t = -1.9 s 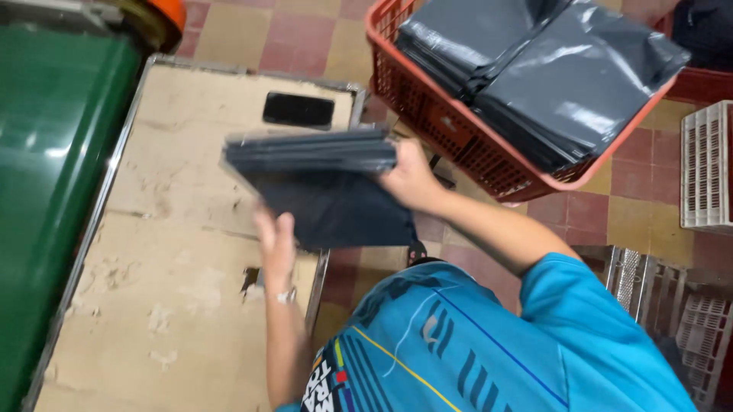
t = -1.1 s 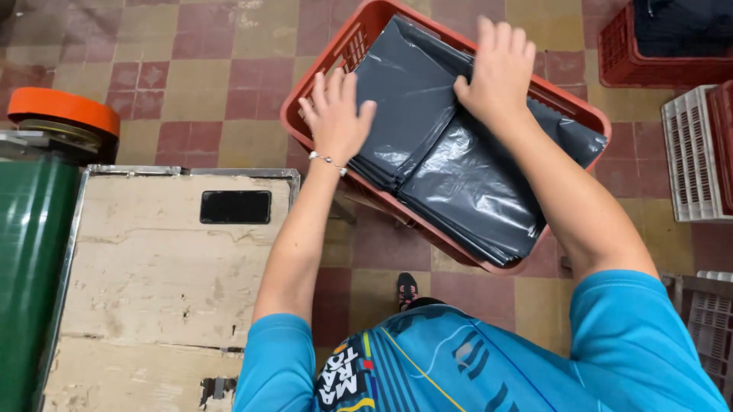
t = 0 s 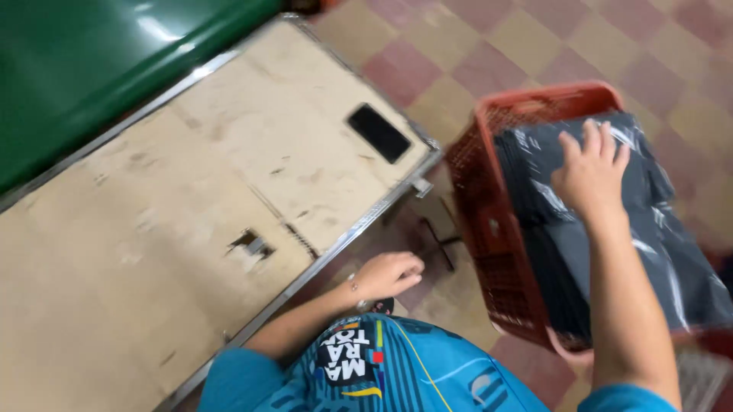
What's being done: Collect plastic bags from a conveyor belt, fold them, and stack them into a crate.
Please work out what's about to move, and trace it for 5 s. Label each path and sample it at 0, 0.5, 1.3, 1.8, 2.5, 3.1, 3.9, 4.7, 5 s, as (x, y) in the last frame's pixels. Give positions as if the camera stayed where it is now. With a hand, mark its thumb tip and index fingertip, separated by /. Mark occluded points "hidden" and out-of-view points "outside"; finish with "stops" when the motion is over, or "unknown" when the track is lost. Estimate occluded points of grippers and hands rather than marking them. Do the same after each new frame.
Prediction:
dark gray plastic bag batch: hidden hidden hidden hidden outside outside outside (72, 284) (75, 288)
dark gray plastic bag batch: hidden hidden hidden hidden outside (96, 16) (175, 109) stops
left hand: (420, 278)/(419, 275) (218, 324)/(223, 325) (139, 301)/(139, 306) (140, 302)/(140, 309) (74, 218)/(80, 220) (17, 236)/(43, 243) outside (107, 378)/(106, 400) (121, 387)/(112, 402)
right hand: (562, 179)/(561, 138) (257, 233)/(261, 203) (258, 230)/(266, 203) (258, 232)/(267, 204) (206, 127)/(208, 125) (217, 105)/(227, 108) (183, 321)/(188, 320) (214, 243)/(225, 225) (231, 247)/(234, 233)

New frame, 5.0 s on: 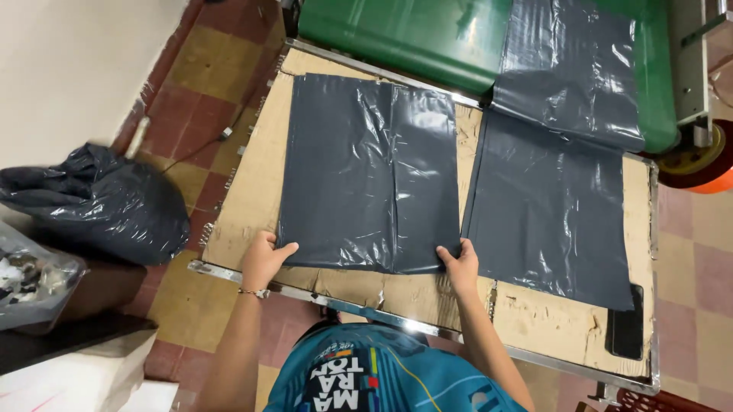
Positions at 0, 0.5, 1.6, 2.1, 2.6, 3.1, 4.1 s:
dark gray plastic bag batch: (370, 174) (370, 176) (372, 169) (370, 213) (370, 223) (371, 223) (363, 222)
left hand: (297, 246)/(275, 242) (277, 256)/(272, 252) (349, 160)/(358, 163) (280, 158)/(295, 166) (364, 202)/(354, 172) (316, 280)/(319, 253) (357, 207)/(351, 178)
right hand: (438, 248)/(449, 242) (453, 259)/(458, 246) (427, 127)/(432, 108) (433, 245)/(432, 241) (371, 208)/(379, 181) (371, 256)/(382, 221) (473, 276)/(496, 257)

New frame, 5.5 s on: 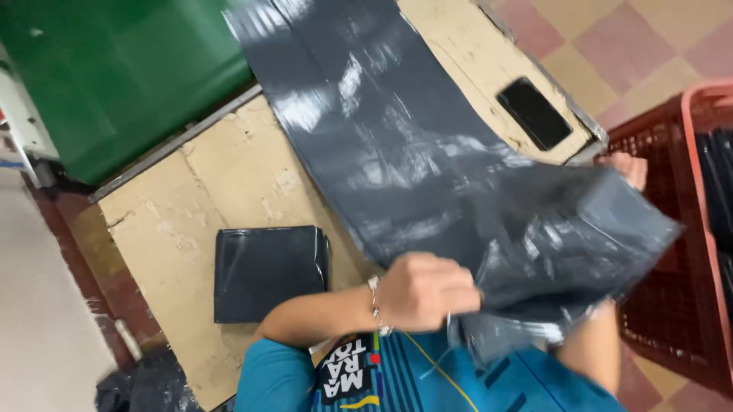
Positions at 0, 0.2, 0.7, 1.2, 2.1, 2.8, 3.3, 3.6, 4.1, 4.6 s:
dark gray plastic bag batch: (441, 183) (449, 201) (379, 138) (368, 133) (373, 121) (401, 165) (411, 159) (437, 167) (456, 154) (470, 160)
left hand: (469, 291)/(470, 302) (438, 286)/(426, 286) (279, 114)/(277, 128) (275, 112)/(264, 116) (312, 129)/(350, 128) (315, 185)/(298, 178) (406, 233)/(395, 235) (409, 147)/(413, 171) (414, 141)/(399, 144) (443, 149)/(434, 145)
right hand: (502, 185)/(500, 181) (585, 151)/(587, 140) (407, 48)/(417, 44) (383, 51)/(409, 24) (407, 47)/(410, 29) (497, 147)/(485, 144) (403, 232)/(391, 201) (454, 215)/(447, 214) (486, 173)/(483, 178) (488, 190)/(497, 174)

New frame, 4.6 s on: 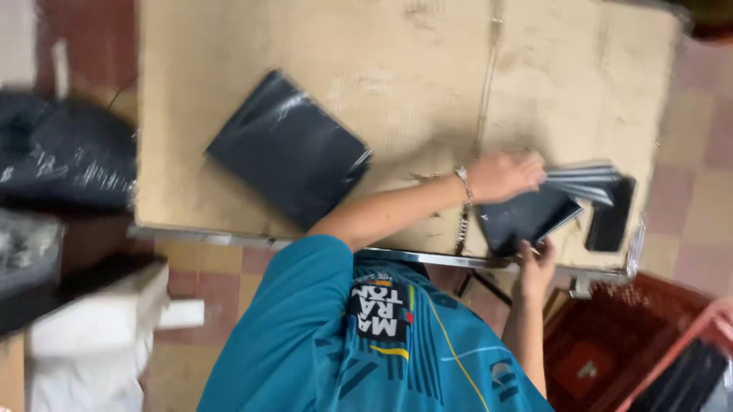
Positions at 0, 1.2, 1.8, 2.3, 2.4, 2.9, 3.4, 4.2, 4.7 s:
dark gray plastic bag batch: (290, 149) (308, 177) (577, 314) (696, 408) (683, 404) (657, 386) (657, 386) (657, 386) hidden
dark gray plastic bag batch: (538, 208) (318, 161) (561, 287) (688, 397) (678, 393) (658, 381) (658, 381) (658, 381) hidden
left hand: (538, 185)/(534, 173) (301, 145)/(301, 114) (647, 354)/(705, 300) outside outside outside outside (463, 290)/(471, 271) (314, 219)/(317, 213)
right hand: (524, 241)/(542, 235) (349, 199)/(393, 153) outside outside outside outside outside unknown

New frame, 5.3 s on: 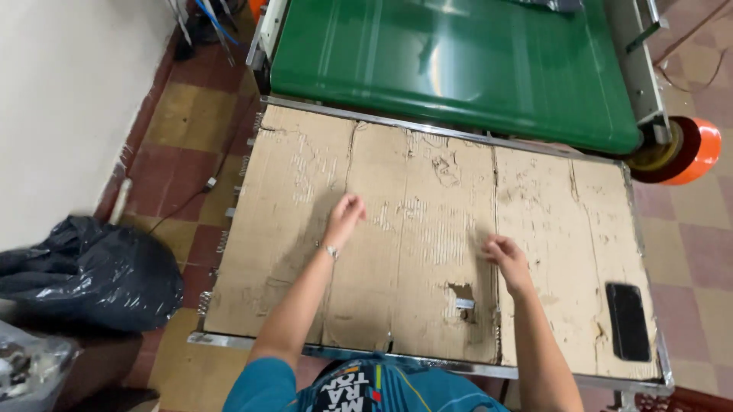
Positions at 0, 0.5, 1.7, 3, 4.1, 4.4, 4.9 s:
dark gray plastic bag batch: hidden (381, 4) (363, 258) (361, 201) (357, 238) (357, 244) (352, 251)
left hand: (361, 201)/(363, 203) (352, 98)/(358, 111) (313, 270)/(299, 252) (385, 240)/(375, 212) (315, 221)/(305, 219) (271, 205)/(257, 200) (341, 251)/(328, 218)
right hand: (488, 243)/(487, 239) (527, 125)/(503, 136) (453, 311)/(448, 300) (426, 205)/(445, 199) (444, 240)/(446, 237) (453, 266)/(439, 263) (381, 227)/(382, 202)

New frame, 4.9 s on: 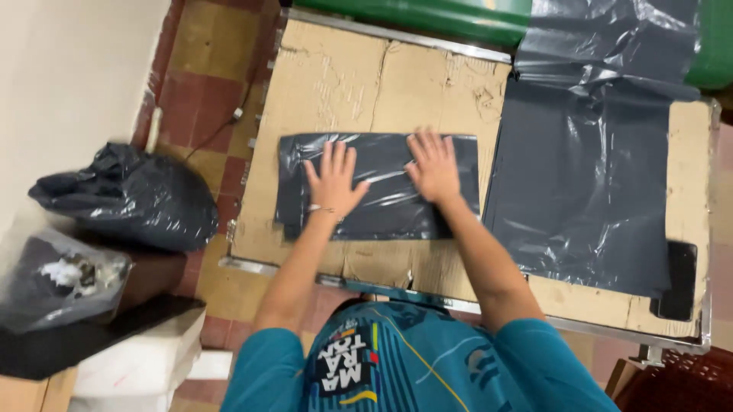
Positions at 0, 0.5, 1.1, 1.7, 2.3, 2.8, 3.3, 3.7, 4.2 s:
dark gray plastic bag batch: (378, 187) (386, 199) (402, 208) (404, 206) (380, 195) (401, 192) stops
dark gray plastic bag batch: (590, 143) (590, 143) (590, 143) (590, 143) (590, 143) (591, 204) (598, 204) (617, 321) (574, 194)
left hand: (367, 186)/(354, 151) (353, 261)/(341, 259) (350, 192)/(346, 181) (379, 158)/(387, 143) (346, 161)/(328, 145) (485, 217)/(518, 207) (522, 227)/(543, 235) (613, 399)/(570, 381) (550, 106)/(548, 92)
right hand: (410, 164)/(413, 136) (365, 272)/(362, 240) (439, 236)/(433, 235) (443, 211)/(446, 187) (479, 245)/(517, 222) (522, 237)/(530, 241) (511, 272)/(514, 268) (625, 354)/(632, 359) (708, 195)/(711, 193)

